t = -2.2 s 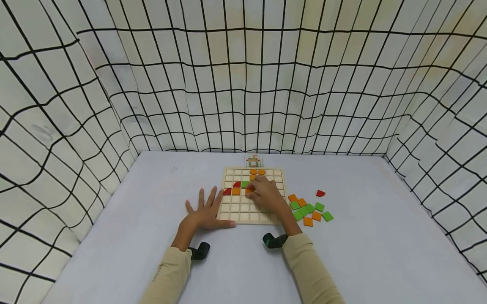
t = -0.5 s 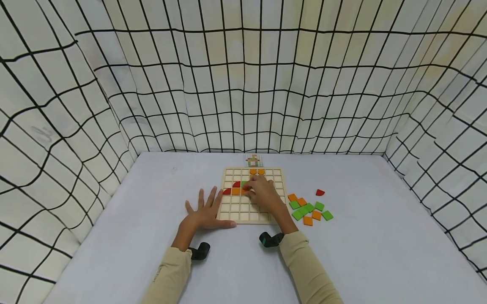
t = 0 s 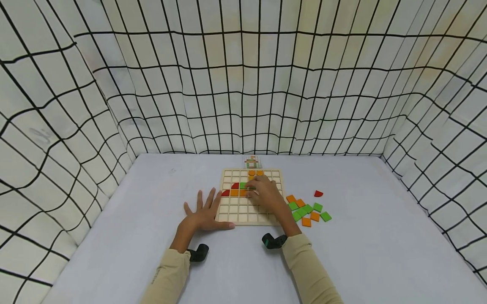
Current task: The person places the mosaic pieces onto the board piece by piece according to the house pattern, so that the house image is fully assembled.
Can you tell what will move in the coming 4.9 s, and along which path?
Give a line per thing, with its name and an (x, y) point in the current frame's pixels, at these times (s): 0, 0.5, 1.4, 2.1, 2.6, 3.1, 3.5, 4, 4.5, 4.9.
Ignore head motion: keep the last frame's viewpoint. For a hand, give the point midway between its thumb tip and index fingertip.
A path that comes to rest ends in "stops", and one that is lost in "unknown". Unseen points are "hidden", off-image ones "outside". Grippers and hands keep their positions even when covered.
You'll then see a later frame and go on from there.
orange square tile: (291, 198) (291, 199) (291, 199) (290, 196) (290, 194) (290, 191) (280, 190) (260, 191) (253, 192) (252, 193)
right hand: (236, 190) (254, 186) (283, 195) (281, 195) (281, 194) (280, 191) (270, 190) (251, 191) (244, 193) (244, 193)

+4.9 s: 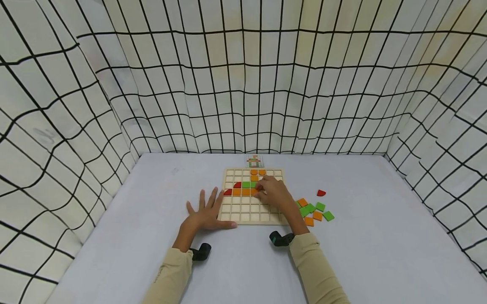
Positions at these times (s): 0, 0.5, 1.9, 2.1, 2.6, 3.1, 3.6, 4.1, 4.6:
orange square tile: (303, 203) (303, 203) (303, 203) (303, 203) (303, 203) (302, 201) (302, 198) (300, 196) (280, 192)
right hand: (246, 192) (246, 193) (273, 191) (278, 192) (288, 196) (292, 200) (292, 198) (290, 196) (271, 192)

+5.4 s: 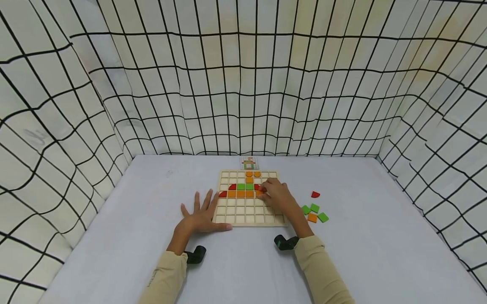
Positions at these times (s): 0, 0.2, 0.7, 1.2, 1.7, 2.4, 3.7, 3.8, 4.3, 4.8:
red quarter-circle tile: (315, 194) (315, 194) (315, 194) (315, 194) (315, 194) hidden (314, 192) (314, 192) (310, 192) (302, 191)
right hand: (250, 194) (249, 194) (249, 194) (249, 194) (253, 192) (282, 187) (300, 194) (300, 195) (297, 195) (290, 194)

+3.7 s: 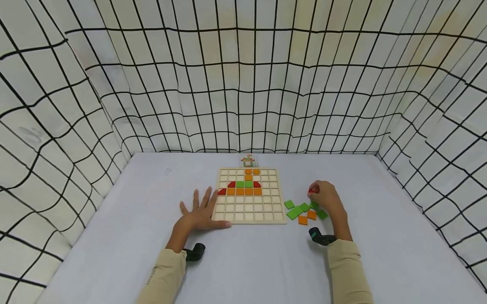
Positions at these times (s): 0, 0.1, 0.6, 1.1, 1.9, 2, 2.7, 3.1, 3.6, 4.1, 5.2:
red quarter-circle tile: (314, 190) (313, 190) (309, 190) (301, 189) (274, 186) (272, 186) (266, 190) stops
right hand: (299, 192) (299, 192) (297, 192) (289, 191) (262, 188) (260, 188) (254, 190) (254, 191) (255, 192) (265, 190) (278, 201)

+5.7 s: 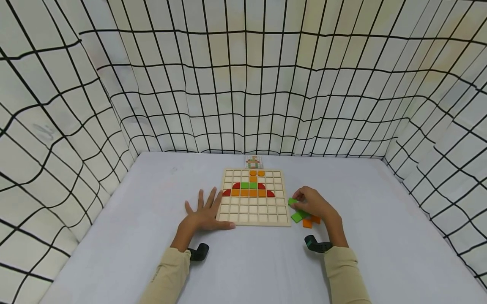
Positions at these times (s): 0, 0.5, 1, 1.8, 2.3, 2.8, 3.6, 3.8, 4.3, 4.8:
green square tile: (292, 201) (290, 195) (273, 196) (240, 198) (235, 199) stops
right hand: (283, 202) (279, 196) (262, 197) (230, 198) (225, 199) (225, 199) (225, 199) (227, 198) (252, 193) (286, 200)

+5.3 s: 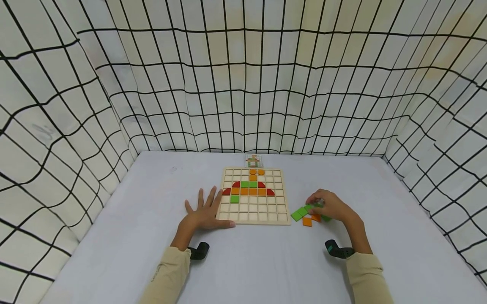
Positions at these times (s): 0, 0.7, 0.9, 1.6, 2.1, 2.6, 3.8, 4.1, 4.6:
green square tile: (309, 208) (309, 201) (308, 200) (278, 195) (262, 199) stops
right hand: (297, 207) (299, 202) (298, 201) (269, 196) (253, 199) (253, 199) (258, 199) (267, 197) (282, 201)

